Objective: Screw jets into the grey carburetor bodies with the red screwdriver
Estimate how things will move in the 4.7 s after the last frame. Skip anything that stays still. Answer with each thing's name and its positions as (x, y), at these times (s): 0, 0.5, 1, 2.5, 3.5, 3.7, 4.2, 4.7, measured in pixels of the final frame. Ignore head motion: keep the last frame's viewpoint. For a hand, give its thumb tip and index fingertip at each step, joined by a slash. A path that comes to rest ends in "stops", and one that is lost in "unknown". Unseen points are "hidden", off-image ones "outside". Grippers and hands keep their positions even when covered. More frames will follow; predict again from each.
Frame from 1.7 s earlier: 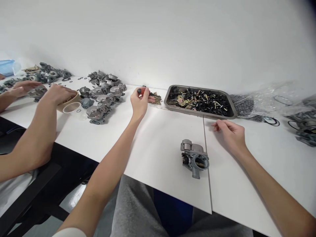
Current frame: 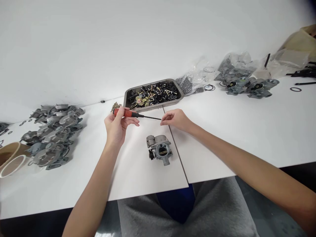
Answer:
round brass plate: hidden hidden hidden hidden (169, 153) (169, 158) (167, 162) (164, 146)
left hand: (123, 106)/(130, 112) (121, 105)/(127, 110) (121, 106)/(128, 111) (127, 112)/(131, 116) stops
right hand: (159, 125)/(162, 123) (161, 124)/(163, 121) (159, 122)/(162, 122) (146, 95)/(144, 94) (170, 147)/(167, 149) (171, 154)/(168, 156) (174, 158)/(163, 161) (166, 146)/(166, 145)

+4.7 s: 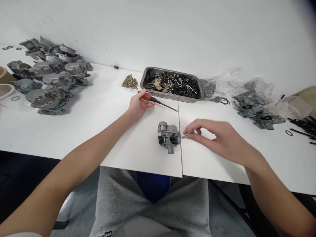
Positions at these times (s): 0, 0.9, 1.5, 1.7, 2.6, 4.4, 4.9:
round brass plate: (184, 136) (181, 150) (185, 134) (176, 140) stops
right hand: (188, 137)/(185, 136) (184, 148)/(177, 147) (185, 133)/(184, 134) (177, 137)/(177, 138) (186, 148)/(163, 126) (178, 147)/(161, 138) (178, 148)/(161, 139)

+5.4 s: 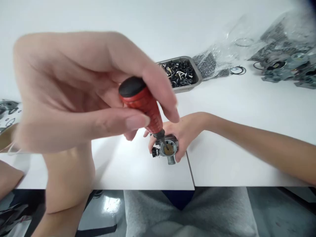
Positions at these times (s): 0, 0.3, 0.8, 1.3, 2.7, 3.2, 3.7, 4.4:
right hand: (179, 163)/(152, 153) (179, 165)/(151, 154) (181, 166)/(151, 154) (180, 131)/(141, 96) unknown

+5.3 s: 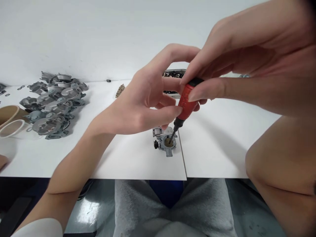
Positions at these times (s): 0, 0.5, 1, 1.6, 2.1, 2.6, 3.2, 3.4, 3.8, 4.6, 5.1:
red-handled screwdriver: (182, 115) (182, 115) (181, 113) (188, 130) (191, 128) (188, 120) (188, 119) (188, 123) (190, 129) (198, 123) (175, 101)
grey carburetor body: (165, 141) (165, 141) (165, 141) (169, 148) (169, 146) (168, 145) (168, 147) (168, 147) (169, 147) (170, 146) (167, 141)
left hand: (188, 118)/(211, 68) (196, 120)/(216, 69) (197, 133)/(193, 107) (186, 149)/(234, 141) (204, 150)/(211, 130) (209, 149)/(212, 112) (213, 135)/(220, 119) (213, 152)/(207, 123) unknown

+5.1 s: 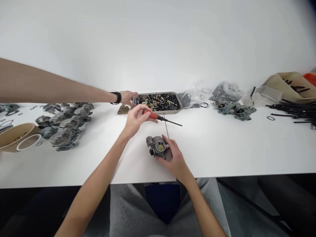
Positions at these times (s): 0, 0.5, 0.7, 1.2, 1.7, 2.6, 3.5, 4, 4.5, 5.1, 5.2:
red-handled screwdriver: (159, 117) (157, 125) stops
grey carburetor body: (157, 147) (154, 149) (157, 148) (246, 133) (242, 118) (236, 116) hidden hidden hidden hidden hidden
grey carburetor body: (65, 140) (65, 140) (65, 140) (65, 140) (65, 140) (65, 140) (65, 135) (62, 143) (139, 147) (161, 147) (161, 149)
left hand: (151, 112)/(150, 111) (152, 122)/(149, 122) (152, 122)/(149, 122) (152, 122)/(149, 123) (151, 122)/(149, 123) (152, 127)/(152, 126) (73, 135)/(54, 132) (75, 138)/(57, 138) (137, 145)/(139, 135) (154, 121)/(154, 120) (156, 123)/(156, 123)
right hand: (159, 156)/(162, 136) (149, 160)/(160, 138) (152, 154)/(160, 138) (237, 132)/(250, 126) (234, 120)/(246, 116) (193, 105)/(192, 104) (153, 130)/(157, 135) (153, 130)/(156, 135) (147, 155)/(142, 140) (164, 154)/(162, 147) (163, 155)/(161, 149)

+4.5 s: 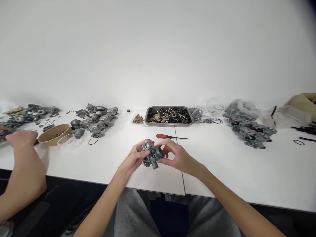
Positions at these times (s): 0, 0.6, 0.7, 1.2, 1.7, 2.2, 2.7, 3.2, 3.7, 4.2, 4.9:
grey carburetor body: (152, 154) (172, 157) (172, 159) (171, 160) stops
brass shaft with black lever: hidden hidden hidden hidden hidden (170, 107) (161, 122) (158, 124) (148, 139) (156, 154) (162, 161)
left hand: (151, 151)/(153, 143) (166, 132)/(166, 132) (167, 134)/(168, 134) (168, 138)/(168, 138) (164, 134)/(166, 137) (161, 133)/(166, 133) (160, 124)/(156, 123) (159, 125)/(157, 123) (148, 139)/(144, 136) (155, 152)/(151, 151) (159, 161)/(159, 161)
right hand: (159, 162)/(156, 148) (175, 164)/(173, 157) (174, 165)/(172, 159) (169, 164)/(167, 153) (167, 111)/(168, 108) (170, 106)/(171, 106) (164, 120)/(164, 122) (170, 145)/(171, 131) (167, 173)/(170, 148) stops

